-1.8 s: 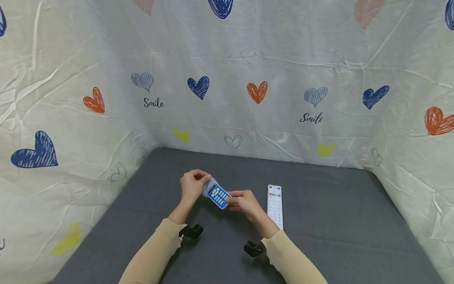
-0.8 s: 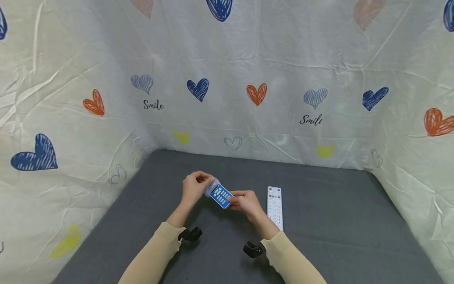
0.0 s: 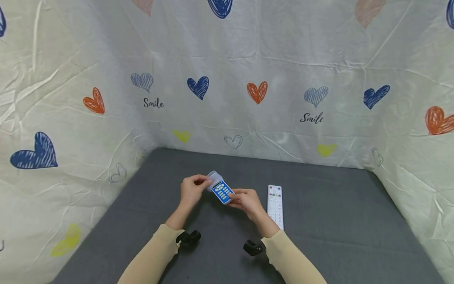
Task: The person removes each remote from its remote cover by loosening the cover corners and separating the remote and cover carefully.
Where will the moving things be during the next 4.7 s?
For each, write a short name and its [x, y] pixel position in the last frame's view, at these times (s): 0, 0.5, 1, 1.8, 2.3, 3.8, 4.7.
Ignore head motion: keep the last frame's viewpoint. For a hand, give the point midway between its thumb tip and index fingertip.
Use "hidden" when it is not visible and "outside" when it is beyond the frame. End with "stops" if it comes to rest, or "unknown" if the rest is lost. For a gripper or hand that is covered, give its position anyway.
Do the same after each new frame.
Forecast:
blue remote control: [221, 190] [221, 193] [219, 194] [219, 195] [221, 195] [218, 201] [223, 200]
small translucent remote cover: [214, 180] [211, 181] [209, 181] [208, 182] [213, 182] [207, 187] [205, 182]
left hand: [198, 178] [194, 175] [193, 174] [190, 173] [197, 177] [191, 175] [188, 175]
right hand: [215, 191] [214, 194] [213, 195] [212, 195] [214, 196] [212, 200] [217, 199]

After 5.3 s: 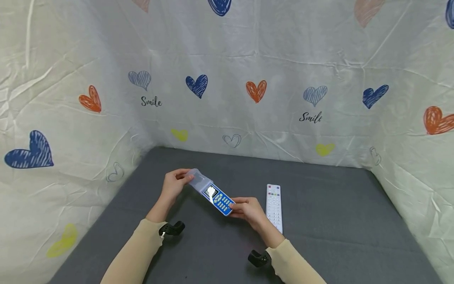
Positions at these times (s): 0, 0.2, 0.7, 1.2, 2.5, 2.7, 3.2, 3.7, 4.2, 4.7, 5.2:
blue remote control: [219, 199] [220, 199] [225, 195] [225, 192] [225, 197] stops
small translucent remote cover: [199, 181] [196, 181] [194, 183] [193, 185] [201, 192] stops
left hand: [181, 172] [178, 171] [180, 172] [182, 173] [193, 178] [192, 178] [192, 179] [191, 179] [196, 171] [222, 173] [243, 186]
right hand: [215, 201] [217, 201] [221, 198] [220, 197] [215, 203] [215, 203] [214, 204] [215, 204] [223, 199] [254, 188] [268, 194]

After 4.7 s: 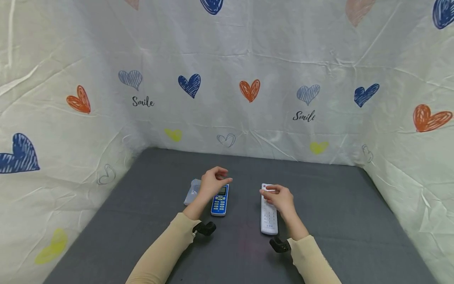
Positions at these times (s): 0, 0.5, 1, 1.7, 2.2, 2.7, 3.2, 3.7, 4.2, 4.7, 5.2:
white remote in clear cover: [269, 209] [269, 209] [269, 209] [269, 208] [269, 201] [271, 192] [274, 184] [274, 189] [271, 198] [270, 208] [268, 210]
left hand: [216, 174] [238, 186] [247, 200] [249, 202] [250, 195] [252, 187] [253, 182] [252, 186] [252, 192] [251, 199] [249, 202]
right hand: [249, 188] [263, 193] [261, 201] [259, 202] [261, 194] [264, 187] [265, 184] [269, 187] [265, 193] [262, 200] [260, 203]

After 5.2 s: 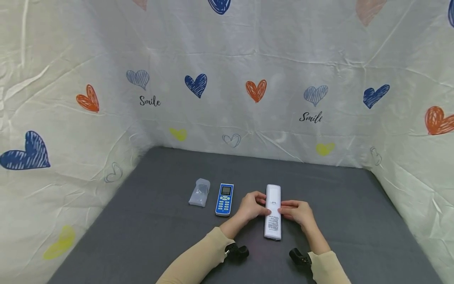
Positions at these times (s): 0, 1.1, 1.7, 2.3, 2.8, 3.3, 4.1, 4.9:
white remote in clear cover: [273, 211] [272, 212] [272, 212] [274, 211] [275, 208] [277, 205] stops
left hand: [254, 203] [253, 189] [255, 187] [256, 184] [260, 178] [262, 175] stops
right hand: [265, 204] [265, 205] [264, 205] [265, 204] [268, 195] [271, 183] [271, 175] [274, 176]

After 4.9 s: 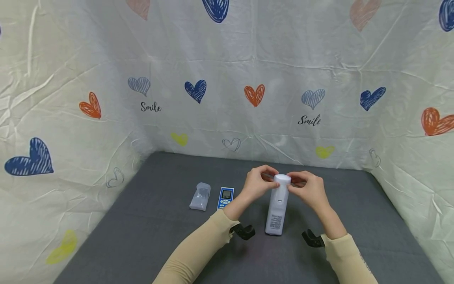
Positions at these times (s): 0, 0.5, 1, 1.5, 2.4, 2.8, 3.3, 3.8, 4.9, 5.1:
white remote in clear cover: [277, 205] [277, 205] [276, 205] [276, 206] [277, 208] [278, 208] [278, 210] [277, 208] [281, 194] [281, 194]

